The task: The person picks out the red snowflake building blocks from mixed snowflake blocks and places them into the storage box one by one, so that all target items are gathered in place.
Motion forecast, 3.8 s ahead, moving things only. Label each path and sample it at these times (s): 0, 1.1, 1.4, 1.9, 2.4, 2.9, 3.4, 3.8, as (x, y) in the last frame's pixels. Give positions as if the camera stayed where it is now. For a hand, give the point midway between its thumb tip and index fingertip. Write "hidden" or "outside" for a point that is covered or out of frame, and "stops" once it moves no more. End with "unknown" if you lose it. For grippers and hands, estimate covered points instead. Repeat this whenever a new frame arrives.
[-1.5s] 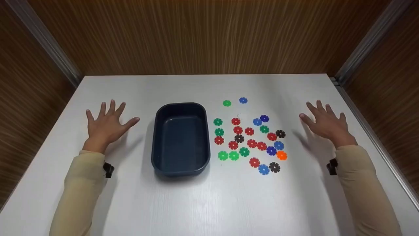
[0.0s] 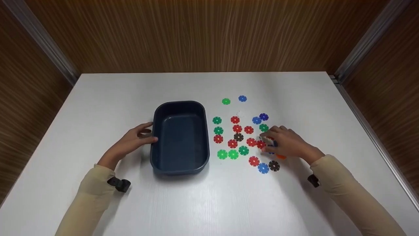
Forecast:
red snowflake block: (261, 144) (261, 144) (261, 144) (260, 145) (262, 144) (260, 136) (249, 131) (230, 132)
right hand: (265, 142) (265, 144) (264, 144) (264, 144) (266, 142) (264, 134) (252, 129) (235, 128)

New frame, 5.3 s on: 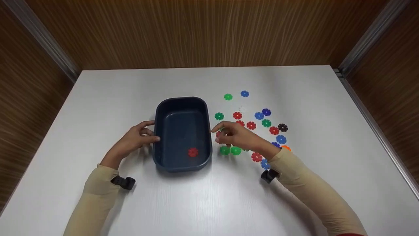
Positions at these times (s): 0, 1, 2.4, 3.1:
red snowflake block: (257, 157) (257, 157) (259, 153) (257, 144)
right hand: (218, 135) (259, 154) (260, 152) (259, 145)

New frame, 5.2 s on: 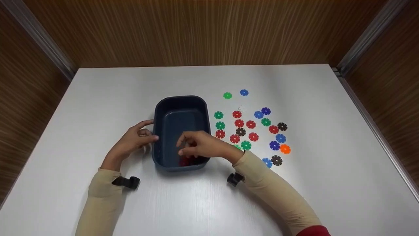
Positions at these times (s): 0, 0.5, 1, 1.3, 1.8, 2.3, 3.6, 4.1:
red snowflake block: (253, 136) (253, 136) (253, 136) (253, 136) (253, 136) (253, 137) (249, 127) (234, 124)
right hand: (182, 149) (203, 139) (236, 135) (249, 133) (257, 136) (256, 136) (251, 125) (238, 122)

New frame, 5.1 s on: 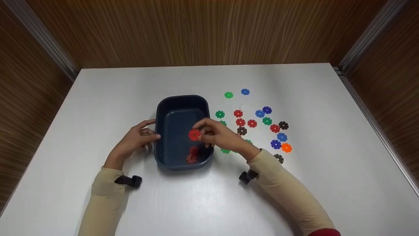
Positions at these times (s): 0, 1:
red snowflake block: (194, 134) (187, 149)

